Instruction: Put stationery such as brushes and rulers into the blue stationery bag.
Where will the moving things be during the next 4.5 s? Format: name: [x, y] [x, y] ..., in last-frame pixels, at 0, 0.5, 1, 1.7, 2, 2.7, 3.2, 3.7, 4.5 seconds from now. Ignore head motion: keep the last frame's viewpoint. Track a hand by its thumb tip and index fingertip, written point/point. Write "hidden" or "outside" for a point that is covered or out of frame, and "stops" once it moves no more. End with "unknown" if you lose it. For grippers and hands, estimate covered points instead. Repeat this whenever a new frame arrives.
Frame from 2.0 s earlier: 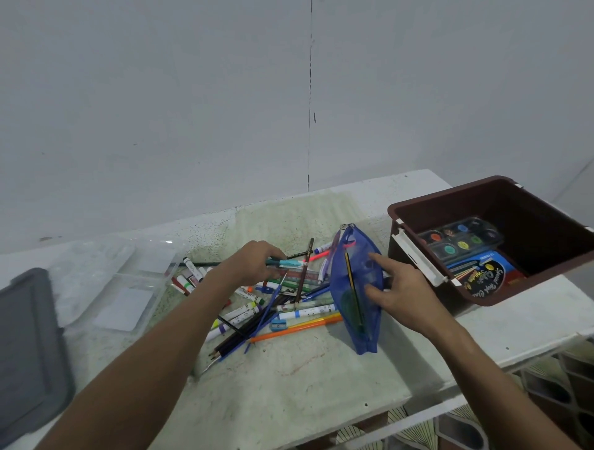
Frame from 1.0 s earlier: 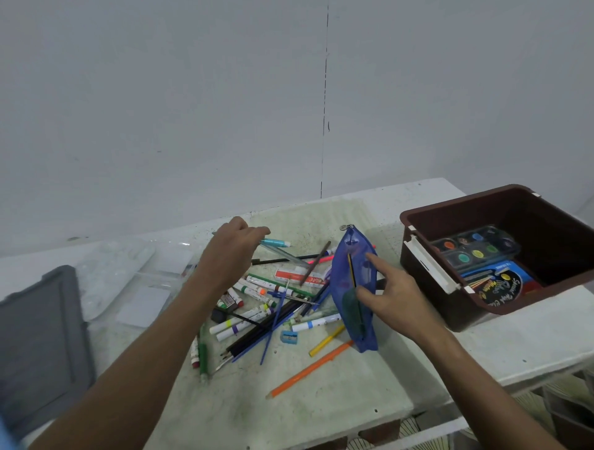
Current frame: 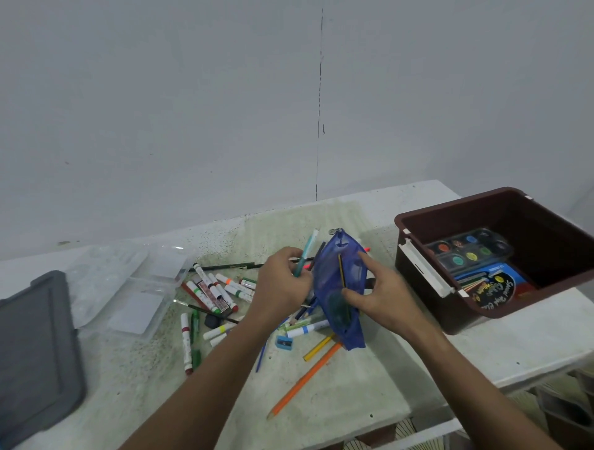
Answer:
blue zip stationery bag: [340, 288] [344, 283] [349, 286] [366, 287] [367, 287] [361, 284] [350, 287] [362, 295] [373, 301]
teal pen: [304, 254] [299, 240] [337, 266] [364, 285] [364, 286] [362, 281] [351, 278] [364, 283] [370, 293]
white and red ruler: [302, 284] [302, 284] [302, 284] [302, 284] [302, 284] [303, 271] [255, 254] [340, 271] [383, 291]
left hand: [308, 269]/[306, 253] [308, 257]/[308, 245] [338, 265]/[333, 263] [291, 282]/[294, 255] [297, 288]/[309, 255] [282, 281]/[296, 254] [233, 256]/[249, 233] [327, 289]/[323, 259] [332, 255]/[332, 243]
right hand: [344, 291]/[347, 260] [348, 288]/[351, 265] [349, 292]/[349, 259] [368, 292]/[380, 256] [369, 294]/[381, 257] [365, 291]/[378, 251] [357, 293]/[364, 255] [362, 300]/[379, 257] [379, 311]/[393, 268]

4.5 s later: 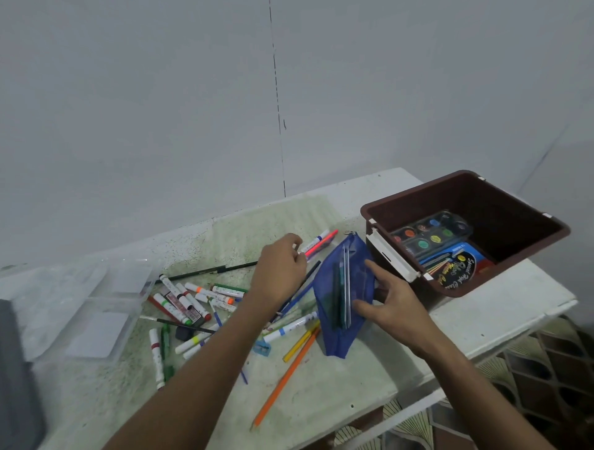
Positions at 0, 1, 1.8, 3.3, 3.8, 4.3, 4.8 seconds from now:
blue zip stationery bag: [344, 293] [376, 340] [356, 318] [328, 293] [312, 292] [298, 291] [267, 302]
white and red ruler: [347, 286] [377, 327] [356, 310] [333, 285] [315, 284] [299, 281] [268, 292]
purple pen: hidden [318, 245] [313, 276] [323, 296] [303, 297] [288, 296] [258, 311]
left hand: [302, 252]/[301, 239] [307, 253]/[308, 253] [301, 290]/[289, 301] [271, 312]/[267, 292] [274, 345]/[269, 328] [177, 294]/[187, 289] [181, 329]/[177, 322]
right hand: [351, 303]/[362, 258] [385, 355]/[396, 302] [362, 328]/[373, 280] [339, 301]/[345, 251] [324, 299]/[321, 253] [309, 296]/[308, 248] [277, 306]/[275, 258]

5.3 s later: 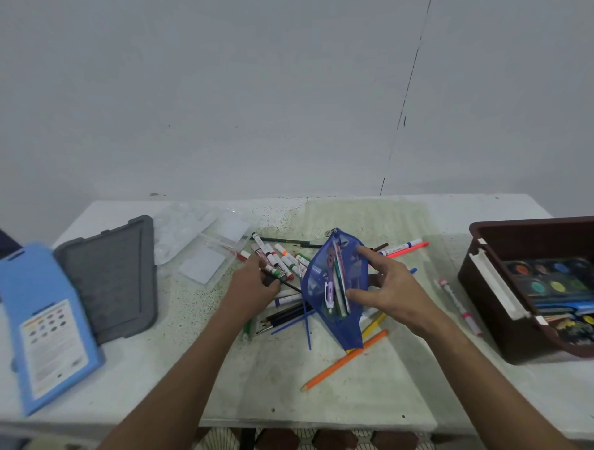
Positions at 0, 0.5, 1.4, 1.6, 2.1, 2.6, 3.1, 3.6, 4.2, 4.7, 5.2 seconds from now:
white and red ruler: [341, 276] [329, 279] [338, 267] [335, 267] [337, 264] [339, 266] [339, 263] [337, 267] hidden hidden hidden
purple pen: [329, 289] [316, 296] [326, 287] [325, 288] [325, 288] [326, 288] [325, 287] [325, 288] hidden hidden [328, 279]
blue pencil sharpener: hidden [311, 259] [338, 274] [335, 274] [337, 275] [338, 275] [337, 274] [336, 274] [340, 274] hidden hidden
small black eraser: [267, 278] [291, 281] [338, 286] [336, 286] [336, 286] [338, 285] [337, 285] [335, 285] hidden hidden hidden
green pen: [265, 298] [265, 298] [265, 298] [265, 298] [243, 296] [253, 232] [250, 218] [245, 196] [305, 228] [342, 249] [353, 276]
clear pink pencil lead case: hidden hidden [266, 261] [266, 261] [266, 261] [268, 263] [270, 266] [267, 208] [329, 286] [335, 291] [342, 282]
left hand: [280, 280]/[269, 266] [332, 262]/[322, 244] [260, 270]/[255, 250] [260, 282]/[247, 267] [252, 270]/[250, 255] [271, 251]/[255, 241] [277, 251]/[251, 234] [269, 195]/[267, 207] [337, 262]/[319, 261] [342, 251]/[341, 239] [323, 258]/[320, 239]
right hand: [345, 292]/[353, 248] [337, 294]/[342, 249] [343, 297]/[352, 250] [341, 297]/[350, 250] [343, 296]/[353, 250] [347, 297]/[358, 251] [345, 295]/[357, 250] [342, 296]/[354, 250] [341, 303]/[353, 252] [341, 308]/[353, 256] [356, 290]/[364, 248]

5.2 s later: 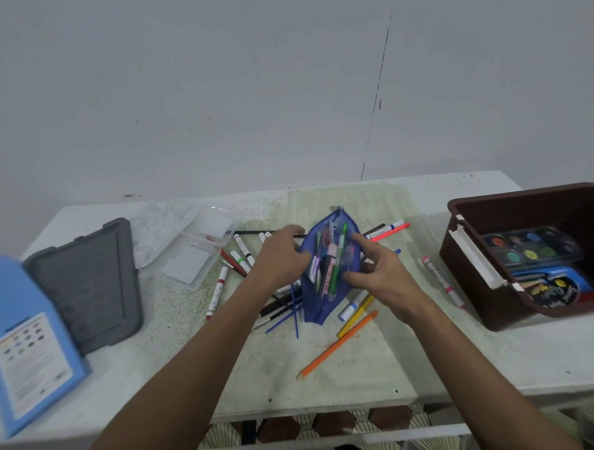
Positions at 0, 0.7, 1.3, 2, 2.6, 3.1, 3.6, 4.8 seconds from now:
blue zip stationery bag: [329, 267] [407, 293] [382, 287] [384, 286] [372, 287] [377, 289] [365, 288] [341, 250]
white and red ruler: hidden [411, 279] [399, 275] [386, 272] [381, 278] [377, 282] hidden hidden
green pen: [338, 260] [405, 283] [386, 279] hidden hidden hidden hidden hidden
clear pink pencil lead case: [329, 269] [385, 295] [363, 291] [370, 301] [353, 291] [361, 298] [358, 299] hidden
yellow pencil: [356, 315] [348, 302] [335, 281] stops
left hand: [308, 247]/[304, 228] [352, 304]/[353, 289] [313, 266]/[322, 251] [371, 260]/[368, 231] [369, 238]/[363, 215] [367, 225]/[361, 196] [352, 243]/[357, 234] [280, 253]/[287, 255]
right hand: [343, 275]/[348, 234] [422, 302]/[432, 247] [398, 298]/[406, 256] [393, 286]/[404, 246] [403, 229]/[401, 209] [374, 230]/[367, 208] [370, 226]/[368, 222] [406, 211]/[406, 208]

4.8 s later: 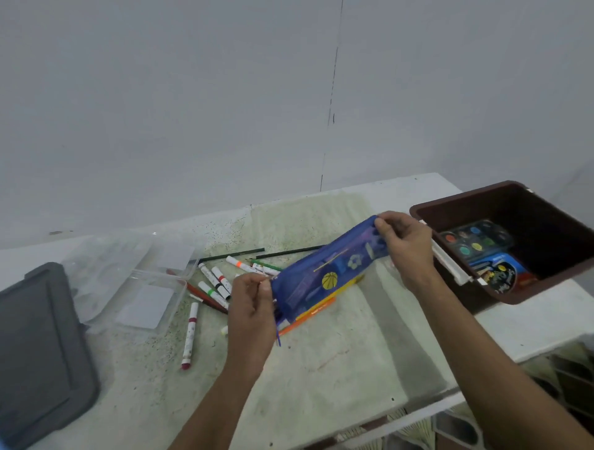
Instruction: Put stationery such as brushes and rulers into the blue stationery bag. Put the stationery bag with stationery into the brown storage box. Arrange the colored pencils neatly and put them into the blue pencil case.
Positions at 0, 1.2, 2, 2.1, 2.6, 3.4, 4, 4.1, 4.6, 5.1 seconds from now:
blue zip stationery bag: [329, 271] [501, 266] [496, 272] stops
blue colored pencil box: outside outside outside outside outside outside outside outside [156, 255] [269, 244]
left hand: [262, 282]/[271, 283] [478, 262]/[461, 237] [474, 278]/[459, 263] [472, 277]/[457, 262] [402, 215]/[395, 214] outside outside outside [123, 275]/[79, 249] [216, 218]/[176, 189]
right hand: [377, 222]/[377, 219] [531, 258]/[510, 241] [526, 269]/[499, 247] [526, 268]/[500, 248] [447, 212]/[439, 208] [14, 351]/[17, 344] outside outside [135, 256]/[126, 253] [255, 261]/[252, 220]

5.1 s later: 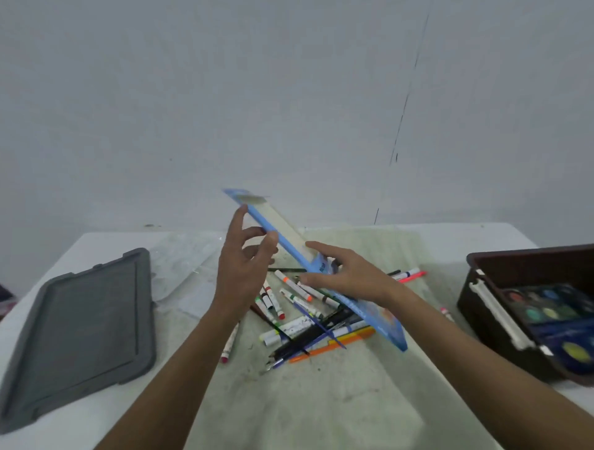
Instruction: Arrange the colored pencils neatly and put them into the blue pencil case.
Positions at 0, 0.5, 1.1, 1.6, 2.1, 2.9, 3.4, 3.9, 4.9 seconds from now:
blue colored pencil box: [316, 264] [332, 301] [344, 401] [342, 400] [343, 385] stops
pair of dark pencils: hidden hidden [316, 339] [316, 339] [316, 339] [316, 339] [310, 333] [297, 329] [301, 370]
neon red and brown pencils: [385, 283] [385, 283] [385, 283] [385, 283] [385, 283] [385, 283] [379, 286] [378, 280] [360, 309]
left hand: [274, 232]/[247, 203] [292, 332]/[282, 260] [319, 447]/[305, 351] [277, 403]/[270, 378] [269, 350]/[271, 349] [277, 343]/[272, 339] [261, 336]/[258, 339] [249, 321]/[253, 325] [240, 354]/[249, 353]
right hand: [300, 276]/[304, 240] [328, 342]/[323, 277] outside/[325, 356] [349, 444]/[345, 358] [357, 428]/[348, 345] [378, 303]/[370, 295] [394, 285]/[382, 281] [386, 278]/[383, 278] [353, 316]/[344, 309]

